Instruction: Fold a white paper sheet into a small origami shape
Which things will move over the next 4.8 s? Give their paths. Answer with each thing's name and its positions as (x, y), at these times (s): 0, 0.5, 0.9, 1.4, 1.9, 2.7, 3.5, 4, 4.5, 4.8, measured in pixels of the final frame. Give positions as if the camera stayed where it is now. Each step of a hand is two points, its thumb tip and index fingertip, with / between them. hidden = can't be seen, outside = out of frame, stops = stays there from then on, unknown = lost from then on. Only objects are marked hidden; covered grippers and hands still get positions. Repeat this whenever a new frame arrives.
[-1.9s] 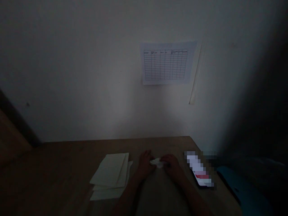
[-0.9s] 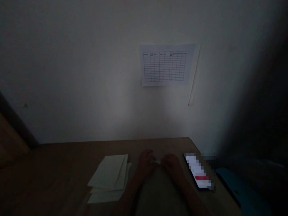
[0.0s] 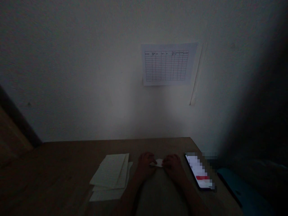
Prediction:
left hand: (155, 168)/(156, 164) (157, 167)/(156, 165) (156, 166)/(156, 166) (156, 165)/(157, 165) (157, 164)/(156, 165) (157, 164)/(156, 163) (157, 163)/(158, 162) (159, 164)/(158, 162) (157, 164)/(158, 162) (154, 166)/(158, 162)

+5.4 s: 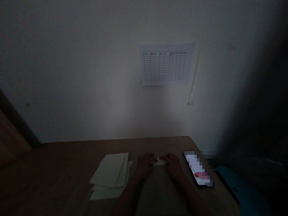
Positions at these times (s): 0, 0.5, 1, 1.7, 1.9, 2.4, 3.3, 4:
left hand: (150, 167)/(157, 161) (158, 163)/(158, 162) (154, 164)/(157, 161) (154, 165)/(157, 160) (152, 162)/(154, 154) (154, 162)/(153, 160) (156, 164)/(158, 161) (155, 168)/(157, 162)
right hand: (169, 165)/(161, 159) (162, 163)/(160, 158) (167, 164)/(161, 159) (169, 164)/(163, 162) (167, 165)/(162, 163) (166, 165)/(161, 164) (167, 165)/(160, 160) (163, 167)/(160, 164)

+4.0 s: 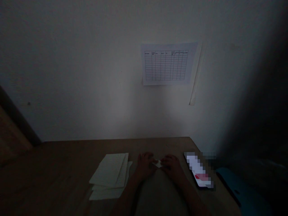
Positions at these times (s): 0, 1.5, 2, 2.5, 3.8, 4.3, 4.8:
left hand: (155, 168)/(157, 162) (157, 162)/(156, 163) (157, 162)/(156, 163) (157, 162)/(156, 162) (157, 162)/(156, 161) stops
right hand: (163, 168)/(160, 165) (164, 162)/(162, 163) (163, 161)/(163, 162) (163, 162)/(164, 163) (163, 162)/(164, 163) (162, 163)/(162, 159) (161, 164)/(161, 160)

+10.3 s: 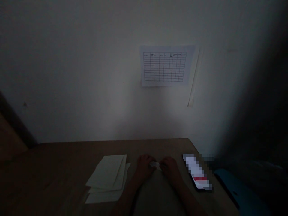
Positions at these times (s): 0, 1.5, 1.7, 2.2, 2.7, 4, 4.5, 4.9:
small folded white paper: (156, 166) (160, 160) (160, 161) (160, 161) (159, 161) (159, 162) (161, 159) (161, 158)
left hand: (154, 168)/(156, 162) (157, 162)/(158, 160) stops
right hand: (162, 166)/(160, 165) (163, 160)/(162, 160) (163, 159)/(162, 161) (162, 160)/(162, 161) (162, 161)/(161, 162) (161, 162)/(160, 163) stops

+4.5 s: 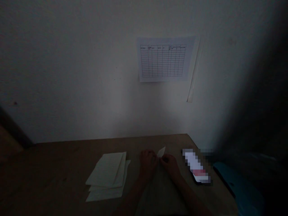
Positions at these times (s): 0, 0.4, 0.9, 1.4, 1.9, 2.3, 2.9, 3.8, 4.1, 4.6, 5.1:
small folded white paper: (160, 155) (161, 154) (161, 154) (160, 157) (159, 159) (159, 158) (159, 159) (158, 160) (159, 161) (161, 159) (159, 161)
left hand: (156, 159)/(156, 156) (155, 158)/(157, 157) (158, 159)/(159, 156) (155, 158)/(157, 157) (155, 157)/(156, 157) (156, 158)/(156, 156) (156, 158)/(156, 157) (156, 157)/(155, 159) (157, 158)/(156, 159) (147, 153)/(147, 154) (153, 157)/(153, 157)
right hand: (160, 158)/(160, 162) (158, 157)/(158, 161) (159, 156)/(159, 161) (164, 155)/(164, 151) (164, 157)/(163, 158) (166, 156)/(165, 157) (164, 156)/(163, 157) (162, 159)/(160, 159) (161, 159)/(160, 160) (166, 157)/(164, 158) (162, 159)/(161, 160)

